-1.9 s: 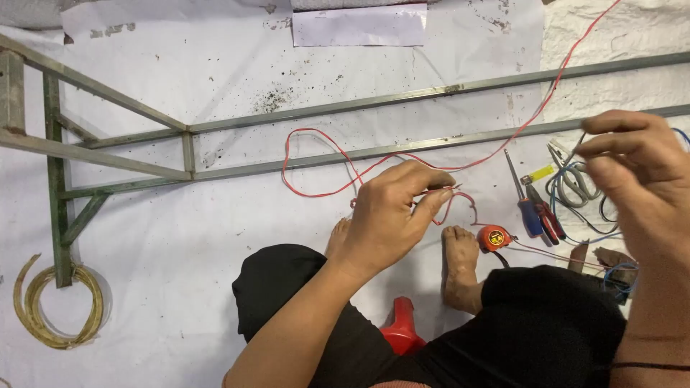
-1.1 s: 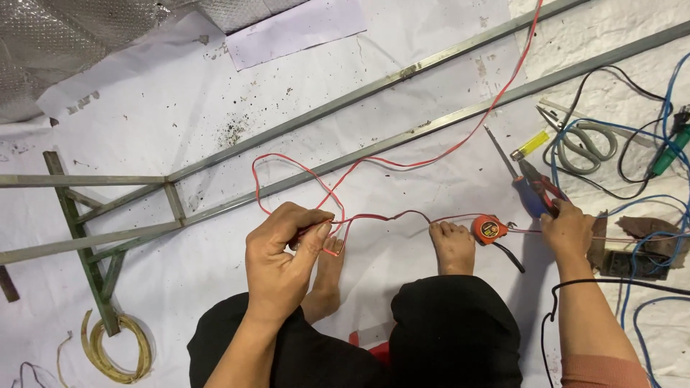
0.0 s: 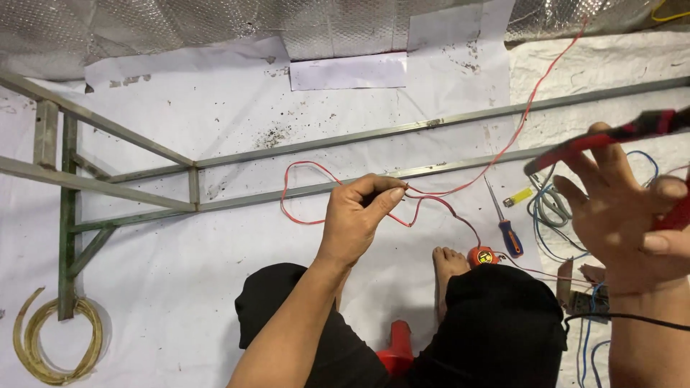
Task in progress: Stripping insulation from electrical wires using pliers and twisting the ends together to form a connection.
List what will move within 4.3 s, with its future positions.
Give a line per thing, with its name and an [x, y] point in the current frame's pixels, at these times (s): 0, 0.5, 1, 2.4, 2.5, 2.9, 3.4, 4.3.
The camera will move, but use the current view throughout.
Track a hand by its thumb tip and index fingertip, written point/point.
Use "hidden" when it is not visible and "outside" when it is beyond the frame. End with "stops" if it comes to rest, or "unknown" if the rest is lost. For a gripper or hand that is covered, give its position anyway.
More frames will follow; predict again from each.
red and black pliers: [652, 129] [542, 131] [444, 192] [424, 221] [424, 220] [434, 207] [443, 221] [436, 215]
short red wire: [390, 191] [392, 188] [397, 186] [383, 208] [383, 205] [392, 199] [405, 202] [398, 204]
left hand: [403, 192]/[406, 188] [400, 189]/[404, 190] [411, 188]/[416, 183] [401, 215]/[398, 214] [402, 212]/[401, 213] [404, 203]/[410, 202] [420, 206]/[429, 205] [413, 209]/[421, 208]
right hand: [677, 193]/[674, 190] [489, 221]/[480, 169] [460, 230]/[446, 214] [454, 234]/[445, 231] [452, 235]/[444, 232] [466, 232]/[435, 216] [459, 275]/[424, 232] [458, 234]/[435, 211]

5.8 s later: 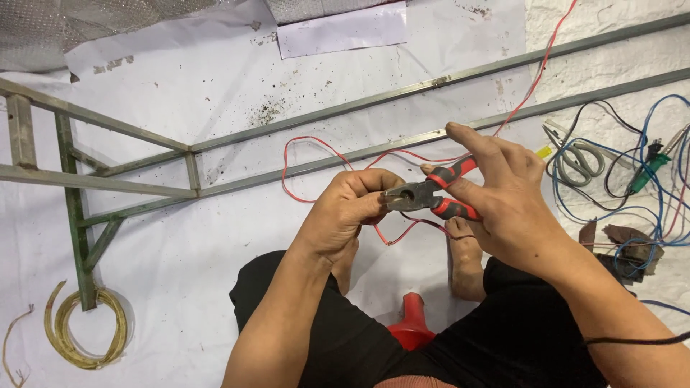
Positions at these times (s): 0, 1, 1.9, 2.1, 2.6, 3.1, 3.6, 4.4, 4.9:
red and black pliers: [431, 195] [422, 181] [563, 85] [550, 164] [515, 195] [501, 201] [446, 222] stops
short red wire: [379, 198] [394, 158] [427, 182] [399, 148] [412, 174] [418, 166] [397, 181] [409, 192] [403, 185]
left hand: [395, 200]/[396, 210] [402, 159]/[412, 162] [445, 175]/[446, 179] [410, 148]/[412, 152] [418, 177]/[423, 173] [425, 168]/[429, 165] [404, 184]/[411, 184] [408, 195]/[407, 192] [415, 187]/[415, 189]
right hand: [459, 204]/[444, 191] [445, 240]/[423, 187] [536, 128]/[539, 117] [539, 191]/[537, 179] [518, 208]/[519, 195] [463, 159]/[461, 150] [437, 183]/[430, 166] [426, 183]/[426, 187] [443, 162]/[441, 170]

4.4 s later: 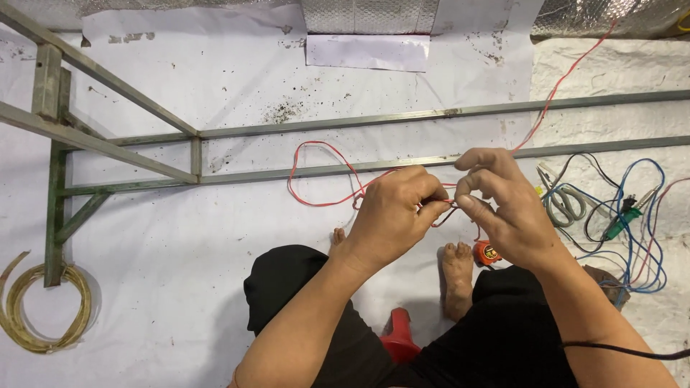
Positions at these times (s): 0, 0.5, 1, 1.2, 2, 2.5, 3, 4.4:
red and black pliers: [518, 222] [518, 222] [518, 222] [518, 222] [527, 229] [499, 238] [510, 220] [488, 233]
short red wire: [442, 202] [440, 194] [438, 202] [428, 198] [352, 252] [356, 237] [374, 223] [380, 228]
left hand: [442, 204]/[443, 201] [452, 197]/[451, 199] [450, 207]/[454, 208] [445, 202]/[442, 203] [369, 253]/[369, 252] [359, 238]/[344, 241] [376, 225]/[381, 222] [392, 233]/[395, 237]
right hand: [460, 196]/[458, 200] [482, 178]/[481, 184] [468, 199]/[468, 201] [528, 169]/[530, 154] [543, 234]/[540, 231] [506, 257]/[505, 263] [507, 239]/[497, 207] [485, 280]/[462, 243]

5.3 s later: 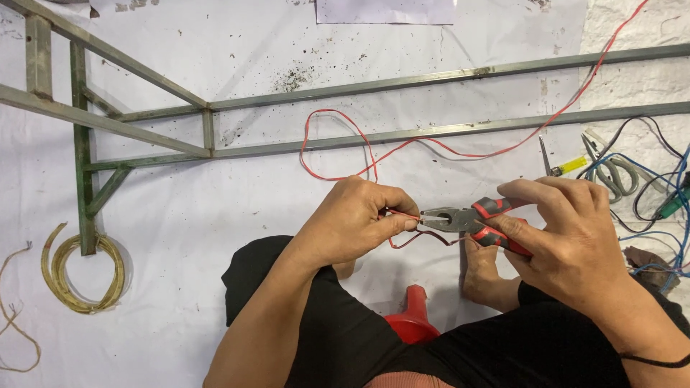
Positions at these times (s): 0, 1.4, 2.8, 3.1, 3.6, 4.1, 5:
red and black pliers: [474, 221] [482, 207] [488, 212] [488, 213] [487, 214] [483, 226] [504, 198]
short red wire: [401, 214] [410, 198] [416, 205] [414, 206] [414, 208] [417, 209] [422, 186]
left hand: [411, 221]/[414, 225] [416, 197]/[417, 202] [421, 206]/[425, 210] [419, 208]/[422, 214] [419, 210]/[426, 215] [418, 207]/[423, 210] [431, 187]/[434, 189]
right hand: [516, 226]/[488, 218] [530, 208]/[516, 214] [526, 205]/[518, 217] [530, 207]/[517, 218] [523, 208]/[511, 216] [510, 255]/[485, 234] [509, 233]/[503, 211]

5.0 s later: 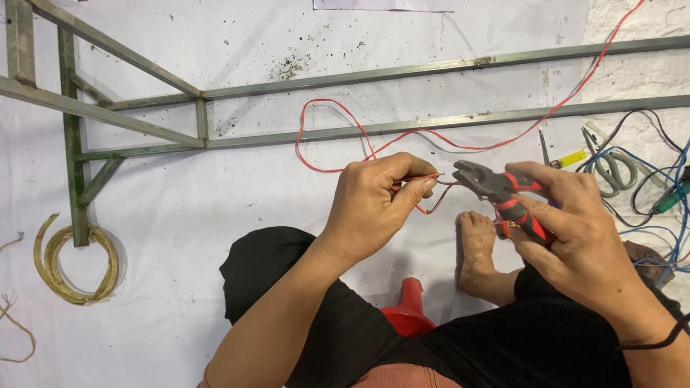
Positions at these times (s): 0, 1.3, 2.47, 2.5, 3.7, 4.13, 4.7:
red and black pliers: [503, 192] [506, 202] [507, 187] [507, 188] [524, 181] [500, 196] [490, 208]
short red wire: [420, 179] [427, 184] [442, 169] [443, 169] [428, 167] [424, 185] [417, 194]
left hand: [429, 180]/[433, 182] [442, 188]/[441, 196] [439, 168]/[443, 169] [438, 168]/[443, 170] [425, 168]/[433, 176] [429, 183]/[431, 190] [419, 191]/[427, 199]
right hand: [508, 227]/[502, 205] [510, 244]/[493, 236] [513, 216]/[517, 198] [513, 215]/[515, 196] [541, 205]/[542, 197] [533, 191]/[535, 213] [518, 218]/[509, 207]

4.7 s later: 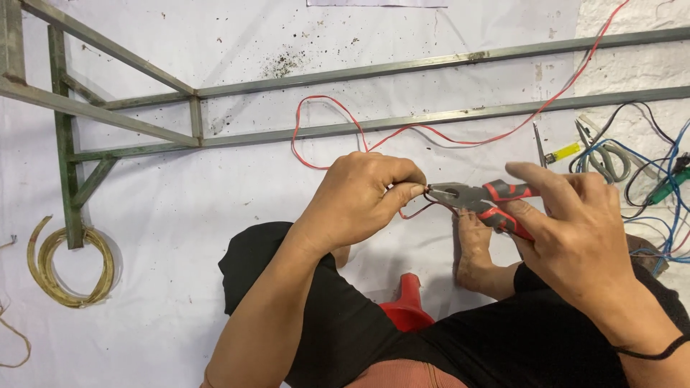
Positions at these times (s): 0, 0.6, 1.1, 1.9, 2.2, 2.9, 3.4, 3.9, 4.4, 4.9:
red and black pliers: [485, 200] [499, 185] [496, 188] [497, 188] [549, 156] [528, 167] [523, 156] [509, 143] [580, 99] [529, 134]
short red wire: [413, 188] [422, 171] [431, 173] [430, 171] [423, 163] [442, 168] [459, 175] [453, 182] [458, 179] [460, 180]
left hand: [415, 184]/[423, 192] [426, 171]/[425, 179] [430, 165]/[432, 175] [428, 167]/[428, 178] [423, 163]/[427, 164] [435, 169]/[449, 165] [460, 176]/[469, 169] [462, 186]/[463, 157] [469, 182]/[466, 156] [475, 179]/[471, 181]
right hand: [513, 210]/[504, 198] [518, 198]/[517, 184] [511, 216]/[508, 191] [531, 211]/[521, 194] [548, 183]/[551, 174] [509, 196]/[506, 175] [496, 186]/[495, 166] [477, 183]/[479, 167] [530, 146]/[534, 146] [484, 181]/[487, 172]

